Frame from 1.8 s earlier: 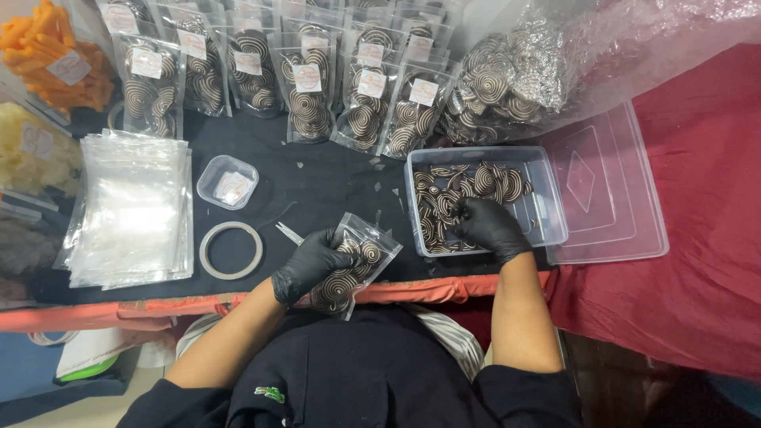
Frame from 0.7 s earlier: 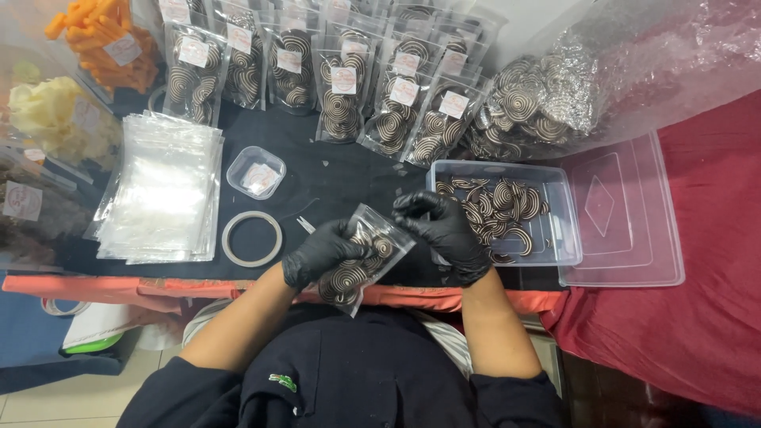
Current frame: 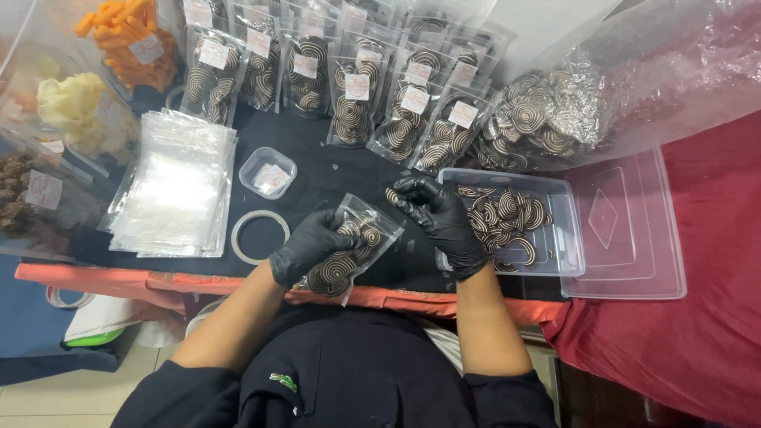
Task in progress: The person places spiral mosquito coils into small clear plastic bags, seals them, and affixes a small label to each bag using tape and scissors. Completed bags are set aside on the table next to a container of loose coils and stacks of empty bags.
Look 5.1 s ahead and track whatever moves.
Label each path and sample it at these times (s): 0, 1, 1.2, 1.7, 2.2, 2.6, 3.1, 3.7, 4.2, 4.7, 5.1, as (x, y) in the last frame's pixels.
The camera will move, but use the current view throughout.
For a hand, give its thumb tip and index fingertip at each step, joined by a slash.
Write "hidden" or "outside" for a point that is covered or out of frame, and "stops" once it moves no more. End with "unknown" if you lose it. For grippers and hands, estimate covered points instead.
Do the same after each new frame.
clear zip bag of spiral coils: (353, 250) (367, 266) (371, 267) (378, 260) (374, 260) (373, 261) (368, 251) (384, 197) (377, 186) stops
left hand: (374, 248)/(368, 231) (387, 255)/(383, 240) (387, 255)/(382, 240) (381, 238)/(375, 236) (372, 229)/(370, 224) (376, 223)/(376, 222) (360, 197)/(364, 209) (385, 268)/(392, 245) (357, 264)/(361, 245) (259, 235)/(259, 223) (265, 182)/(263, 169)
right hand: (395, 199)/(397, 180) (396, 229)/(390, 219) (394, 231)/(393, 220) (396, 229)/(399, 209) (391, 225)/(395, 216) (381, 228)/(385, 220) (386, 213)/(390, 213) (410, 165)/(419, 154) (339, 190)/(336, 183) (322, 199)/(324, 190) (352, 215)/(352, 206)

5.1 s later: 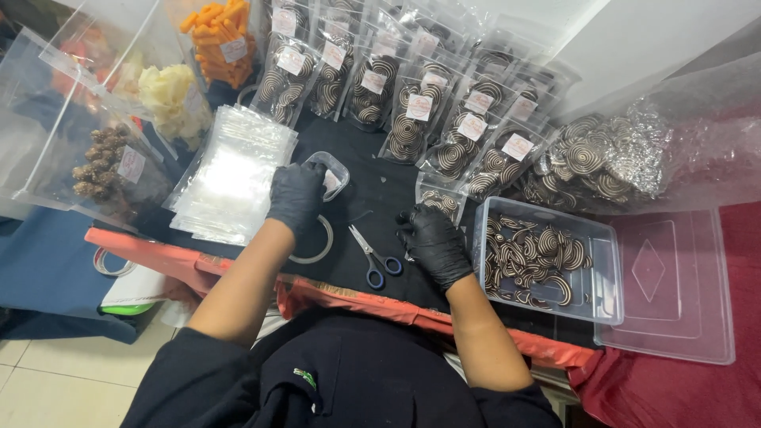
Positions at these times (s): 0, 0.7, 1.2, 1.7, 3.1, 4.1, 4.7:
clear tape roll: (308, 239) (308, 239) (308, 239) (306, 238) (349, 209) (355, 208) (337, 225)
blue-handled scissors: (375, 258) (375, 258) (375, 258) (375, 258) (375, 258) (363, 245) (372, 257)
small white paper label: hidden (336, 170) (400, 223) (373, 234) (373, 234) hidden (365, 232)
left hand: (318, 186)/(319, 174) (328, 162)/(323, 157) (335, 233)/(330, 218) (307, 269)/(307, 254) (364, 222)/(360, 219) (371, 211)/(369, 205) (356, 217)/(362, 207)
right hand: (400, 230)/(400, 221) (399, 227)/(402, 215) (399, 216)/(398, 206) (370, 212)/(369, 204) (398, 221)/(404, 223) (359, 247)/(361, 229) (377, 281)/(380, 258)

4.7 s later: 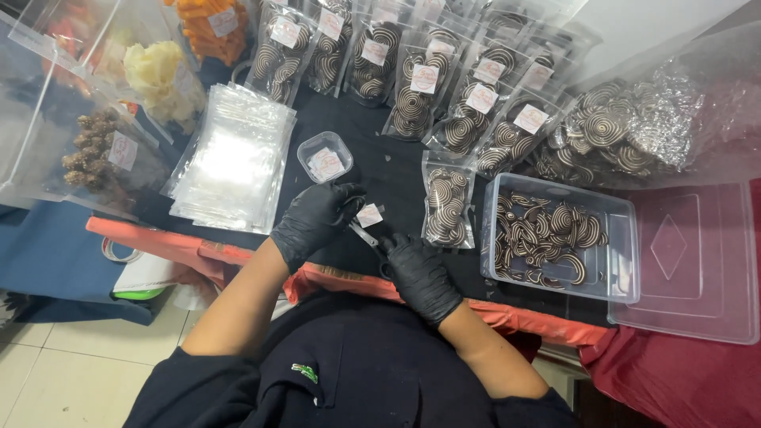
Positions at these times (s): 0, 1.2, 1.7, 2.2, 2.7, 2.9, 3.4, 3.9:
clear tape roll: (339, 209) (329, 218) (339, 216) (324, 220) (314, 227) stops
blue-handled scissors: (375, 244) (387, 243) (372, 246) (367, 240) (373, 248) (379, 247) (381, 269) (383, 253)
small white paper label: (369, 215) (370, 219) (373, 218) (372, 216) (369, 217) (373, 217) (369, 205) (365, 194)
left hand: (359, 200)/(365, 190) (348, 215)/(347, 204) (359, 210)/(359, 199) (343, 215)/(345, 203) (327, 258)/(333, 248) (325, 256)/(329, 250) (353, 218)/(364, 247) (357, 196)/(354, 195)
right hand: (382, 266)/(385, 242) (385, 258)/(386, 233) (371, 235)/(355, 240) (369, 234)/(366, 254) (369, 252)/(362, 259) (376, 244)/(364, 252) (373, 294)/(369, 275) (388, 274)/(390, 246)

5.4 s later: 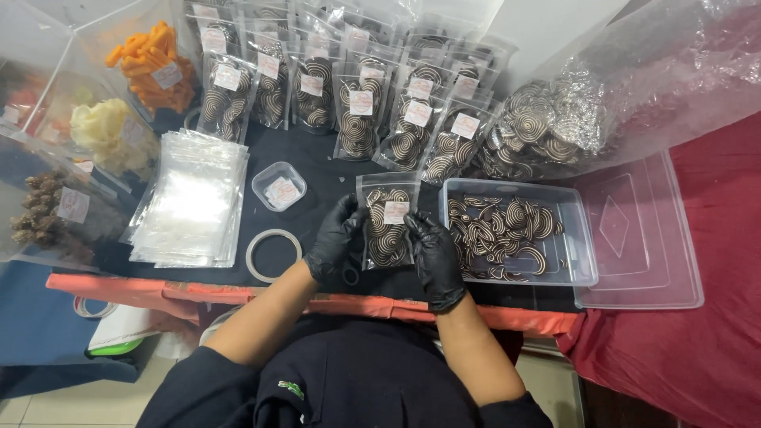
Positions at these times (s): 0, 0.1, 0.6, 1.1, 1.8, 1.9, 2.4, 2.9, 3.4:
clear zip bag of spiral coils: (388, 222) (385, 224) (388, 228) (392, 228) (390, 231) (389, 232) (380, 235) (359, 174) (298, 100)
small white paper label: (396, 213) (392, 212) (392, 217) (395, 218) (392, 219) (393, 219) (384, 222) (363, 172) (297, 96)
left hand: (368, 206)/(366, 197) (365, 210)/(364, 201) (381, 213)/(377, 205) (388, 212)/(382, 204) (378, 212)/(379, 203) (371, 211)/(375, 203) (371, 214)/(371, 209) (297, 220)/(295, 195) (217, 246)/(212, 229)
right hand: (402, 219)/(403, 214) (399, 218)/(400, 214) (397, 220)/(400, 225) (405, 216)/(413, 212) (405, 214)/(410, 205) (410, 212)/(411, 207) (412, 220)/(411, 213) (397, 138)/(400, 136) (322, 66)/(323, 67)

